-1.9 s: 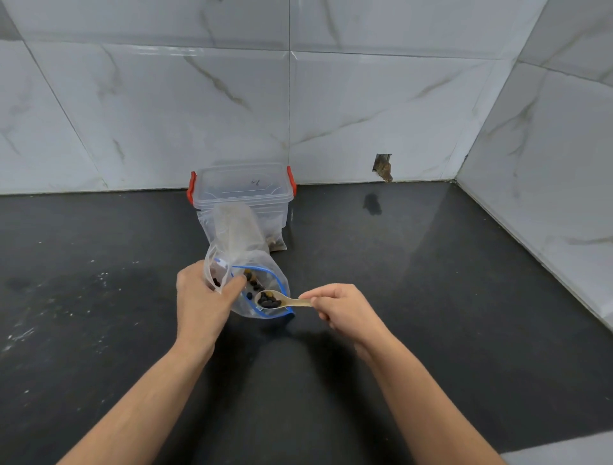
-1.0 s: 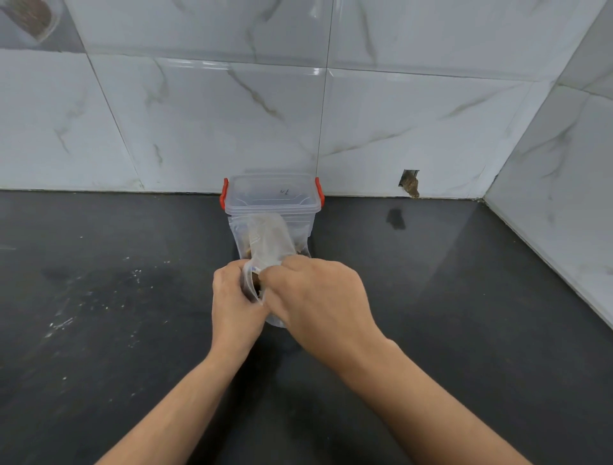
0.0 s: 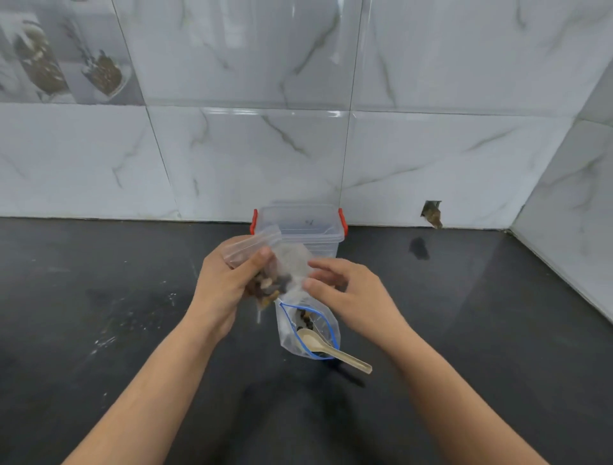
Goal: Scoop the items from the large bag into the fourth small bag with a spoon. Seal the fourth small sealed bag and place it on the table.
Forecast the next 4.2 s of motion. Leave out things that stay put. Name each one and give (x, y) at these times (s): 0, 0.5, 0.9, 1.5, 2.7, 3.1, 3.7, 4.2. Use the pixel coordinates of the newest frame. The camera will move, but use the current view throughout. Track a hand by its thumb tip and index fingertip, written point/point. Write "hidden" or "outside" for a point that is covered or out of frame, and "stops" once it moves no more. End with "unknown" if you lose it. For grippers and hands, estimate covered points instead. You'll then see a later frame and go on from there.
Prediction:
large clear bag with blue zipper: (304, 312) (304, 312) (304, 312) (304, 312) (304, 312) (304, 312) (304, 312) (331, 321)
small clear bag of nuts: (259, 268) (311, 243) (335, 251) (339, 265) (355, 273) (346, 279) (345, 233) (361, 258)
left hand: (274, 247)/(275, 247) (305, 201)/(312, 209) (338, 211)/(344, 224) (343, 235)/(343, 236) (340, 244)/(345, 251) (339, 253)/(338, 254) (298, 229)/(297, 221) (325, 312)/(330, 286)
right hand: (300, 283)/(302, 261) (324, 258)/(317, 255) (360, 239)/(351, 227) (364, 234)/(362, 234) (353, 251)/(352, 246) (352, 251)/(350, 251) (363, 211)/(353, 217) (371, 233)/(361, 236)

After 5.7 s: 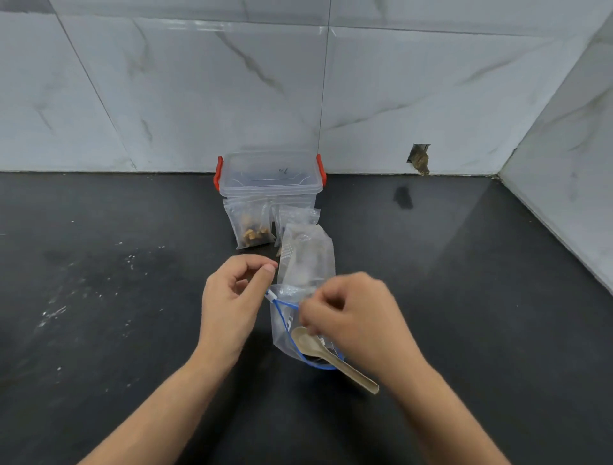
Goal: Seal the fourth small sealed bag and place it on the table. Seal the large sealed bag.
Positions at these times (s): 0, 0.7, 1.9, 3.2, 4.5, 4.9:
wooden spoon: (332, 360) (324, 348) (389, 287) (391, 331) (319, 230) (340, 329)
large clear bag with blue zipper: (304, 292) (299, 297) (283, 300) (309, 286) (312, 335) (329, 339)
left hand: (273, 266)/(280, 267) (280, 306)/(283, 297) (272, 288)/(267, 271) (253, 349)/(297, 263) (287, 275)/(297, 290) (312, 341)/(310, 297)
right hand: (305, 301)/(315, 315) (348, 375)/(339, 363) (364, 239)/(354, 259) (357, 316)/(358, 312) (303, 230)/(331, 241) (316, 321)/(338, 295)

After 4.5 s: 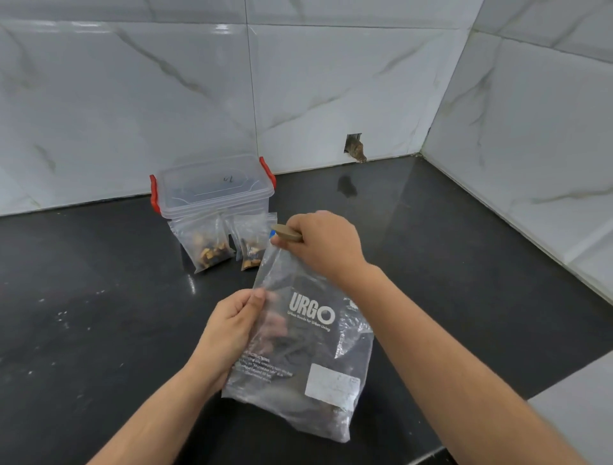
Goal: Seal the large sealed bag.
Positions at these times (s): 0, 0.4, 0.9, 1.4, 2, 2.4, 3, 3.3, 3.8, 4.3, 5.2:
wooden spoon: (290, 233) (329, 326) (341, 329) (331, 260) (308, 256) (372, 287) (335, 383) (338, 389) (436, 418) (416, 443) (390, 413)
large clear bag with blue zipper: (305, 340) (319, 339) (317, 341) (313, 345) (313, 353) (301, 359) (286, 360) (285, 368) (297, 410) (297, 446) (299, 387)
left hand: (265, 287)/(277, 299) (306, 346)/(289, 302) (319, 396)/(298, 307) (289, 271)/(292, 258) (292, 263)/(289, 252) (259, 269)/(264, 262) (269, 281)/(263, 256) (254, 311)/(251, 285) (232, 380)/(259, 370) outside/(286, 374) (277, 449)/(260, 332)
right hand: (270, 237)/(301, 242) (301, 325)/(316, 293) (302, 318)/(322, 284) (323, 261)/(326, 264) (286, 261)/(290, 265) (332, 269)/(332, 275) (282, 382)/(285, 366) (285, 392)/(281, 364) (359, 395)/(347, 369) outside/(323, 364) (316, 425)/(333, 395)

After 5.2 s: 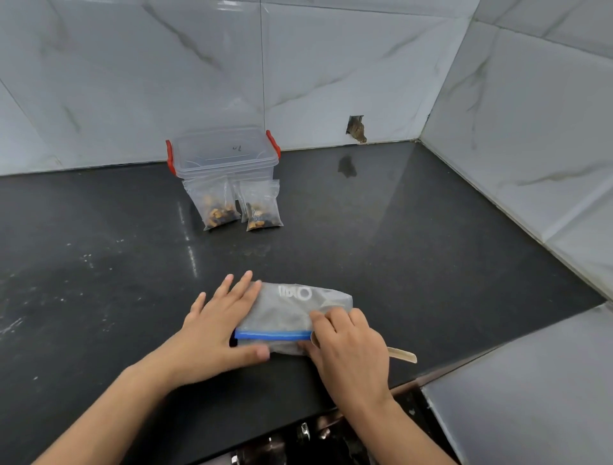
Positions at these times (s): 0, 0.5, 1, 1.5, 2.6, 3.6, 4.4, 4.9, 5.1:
wooden spoon: (369, 347) (366, 344) (344, 305) (344, 312) (382, 336) (429, 354) (377, 341) stops
large clear bag with blue zipper: (292, 318) (297, 322) (295, 321) (293, 325) (307, 316) (314, 329) (316, 337) stops
left hand: (271, 347)/(261, 271) (301, 326)/(282, 297) (302, 318)/(282, 291) (303, 329)/(286, 289) (353, 368)/(352, 350) (320, 339)/(313, 345) (344, 375)/(307, 312) (338, 376)/(307, 314) (335, 378)/(304, 309)
right hand: (305, 355)/(321, 331) (299, 349)/(305, 323) (292, 281)/(302, 289) (298, 291)/(303, 299) (353, 336)/(360, 307) (369, 309)/(366, 303) (325, 320)/(320, 299) (320, 335)/(322, 309) (325, 335)/(325, 306)

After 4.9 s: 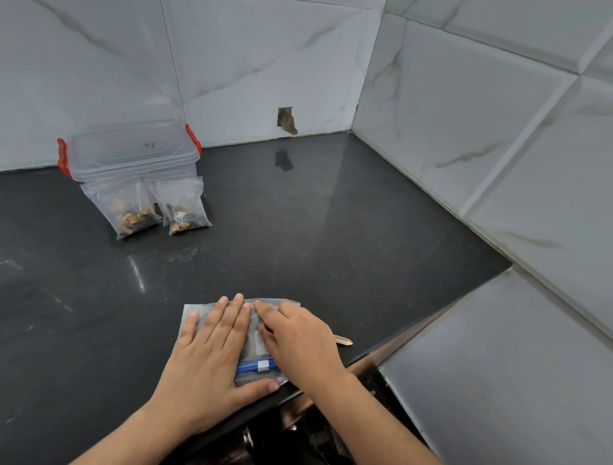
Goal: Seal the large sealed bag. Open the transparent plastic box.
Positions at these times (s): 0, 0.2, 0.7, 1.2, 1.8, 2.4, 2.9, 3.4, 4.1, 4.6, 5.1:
wooden spoon: (311, 332) (312, 333) (341, 318) (322, 305) (321, 310) (313, 282) (260, 287) (264, 202) (247, 170) stops
large clear bag with blue zipper: (247, 340) (246, 341) (249, 320) (243, 296) (247, 296) (257, 300) (247, 293) (254, 203) (242, 168) (241, 163) (241, 163)
left hand: (273, 375)/(241, 315) (270, 378)/(237, 311) (263, 353)/(220, 274) (250, 338)/(252, 321) (246, 316)/(242, 329) (250, 321)/(250, 321) (211, 296)/(208, 303) (211, 240)/(212, 247) (185, 220)/(183, 221) (137, 226)/(132, 212) (112, 199)/(114, 199)
right hand: (254, 336)/(254, 308) (259, 334)/(258, 305) (283, 294)/(286, 251) (274, 311)/(266, 306) (275, 313)/(275, 317) (277, 283)/(261, 249) (245, 316)/(240, 266) (245, 214)/(253, 188) (229, 185)/(240, 169) (203, 210)/(217, 195) (181, 193)/(194, 176)

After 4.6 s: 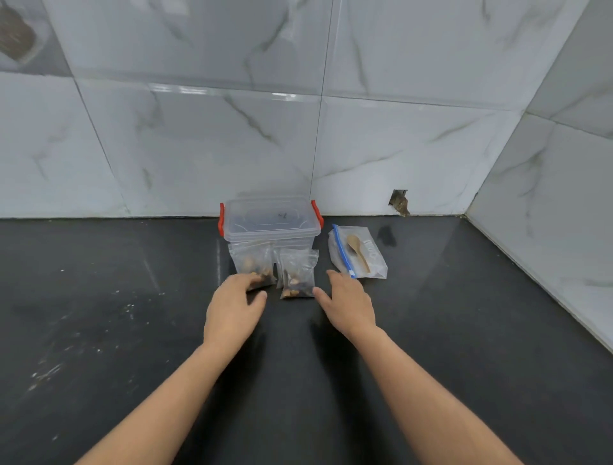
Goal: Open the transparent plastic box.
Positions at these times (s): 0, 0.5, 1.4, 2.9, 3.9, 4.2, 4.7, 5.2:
small clear bag of nuts: (298, 273) (295, 274) (381, 272) (386, 271) stops
small clear bags of nuts: (253, 263) (256, 267) (348, 265) (342, 272) (342, 272) (342, 272) (342, 272) hidden
transparent plastic box with red latches: (271, 237) (271, 237) (271, 237) (258, 270) (319, 369) (321, 365) (325, 372) (311, 380)
transparent plastic lid: (270, 217) (270, 217) (270, 217) (258, 241) (321, 345) (328, 346) (331, 351) (314, 283)
left hand: (262, 290)/(259, 275) (246, 258)/(246, 257) (332, 252)/(329, 258) (209, 253)/(202, 250) (237, 333)/(254, 343) (388, 386)/(352, 300) (434, 381)/(431, 325) (382, 253)/(381, 247)
right hand: (316, 284)/(329, 270) (300, 263)/(311, 247) (393, 252)/(390, 258) (316, 236)/(319, 251) (402, 331)/(398, 355) (401, 331)/(397, 355) (409, 331)/(400, 355) (389, 300)/(399, 267)

